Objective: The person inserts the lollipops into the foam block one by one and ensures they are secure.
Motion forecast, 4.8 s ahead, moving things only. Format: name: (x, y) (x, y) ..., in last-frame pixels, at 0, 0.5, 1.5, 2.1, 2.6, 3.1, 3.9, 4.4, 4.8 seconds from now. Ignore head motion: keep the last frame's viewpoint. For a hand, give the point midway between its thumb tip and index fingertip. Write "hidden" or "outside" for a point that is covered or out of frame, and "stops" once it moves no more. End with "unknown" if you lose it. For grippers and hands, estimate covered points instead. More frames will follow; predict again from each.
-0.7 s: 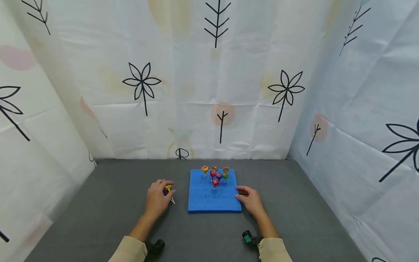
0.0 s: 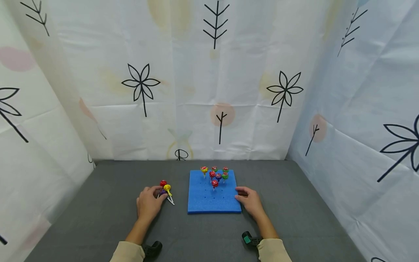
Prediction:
purple lollipop: (164, 195) (164, 194) (165, 191) (175, 191) (183, 193) (191, 190) (202, 189) (204, 190) (206, 189)
left hand: (162, 192) (162, 193) (161, 191) (170, 191) (178, 193) (187, 190) (200, 190) (203, 191) (205, 190)

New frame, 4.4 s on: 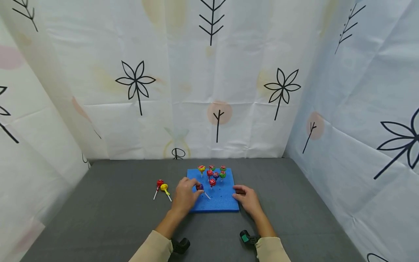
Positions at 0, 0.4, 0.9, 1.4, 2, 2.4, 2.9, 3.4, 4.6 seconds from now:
purple lollipop: (202, 189) (203, 188) (207, 188) (207, 188) (209, 188) (211, 190) stops
left hand: (201, 190) (203, 189) (207, 190) (210, 189) (211, 189) (212, 192) (213, 193) (206, 189) (180, 193)

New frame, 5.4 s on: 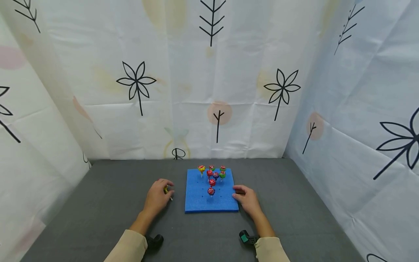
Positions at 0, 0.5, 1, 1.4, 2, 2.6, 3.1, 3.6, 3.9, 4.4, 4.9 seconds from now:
yellow lollipop: (166, 191) (166, 188) (168, 189) (171, 192) (173, 193) (175, 192) (177, 187) (183, 186) (186, 186) (190, 188) (194, 188)
left hand: (171, 190) (170, 188) (170, 188) (173, 191) (174, 191) (175, 189) (177, 184) (181, 183) (184, 184) (188, 187) (192, 187)

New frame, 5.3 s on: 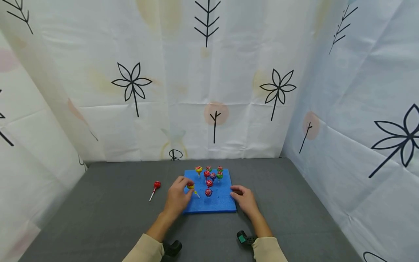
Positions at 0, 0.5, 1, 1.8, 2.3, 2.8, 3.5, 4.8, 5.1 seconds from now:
left hand: (192, 188) (197, 190) (201, 190) (201, 191) (201, 192) (200, 192) (190, 189) (168, 183) (164, 182)

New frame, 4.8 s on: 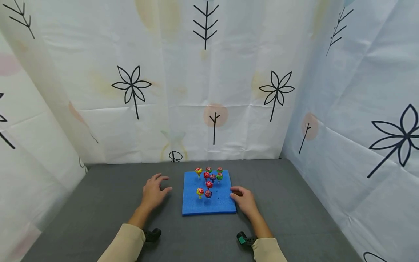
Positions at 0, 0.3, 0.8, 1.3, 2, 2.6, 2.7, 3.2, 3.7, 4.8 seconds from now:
red lollipop: (157, 187) (157, 187) (157, 186) (157, 184) (158, 182) (165, 179) (167, 178) (177, 175) (183, 175) (191, 176)
left hand: (168, 184) (164, 184) (160, 185) (158, 186) (161, 182) (166, 178) (167, 177) (176, 172) (181, 173) (190, 174)

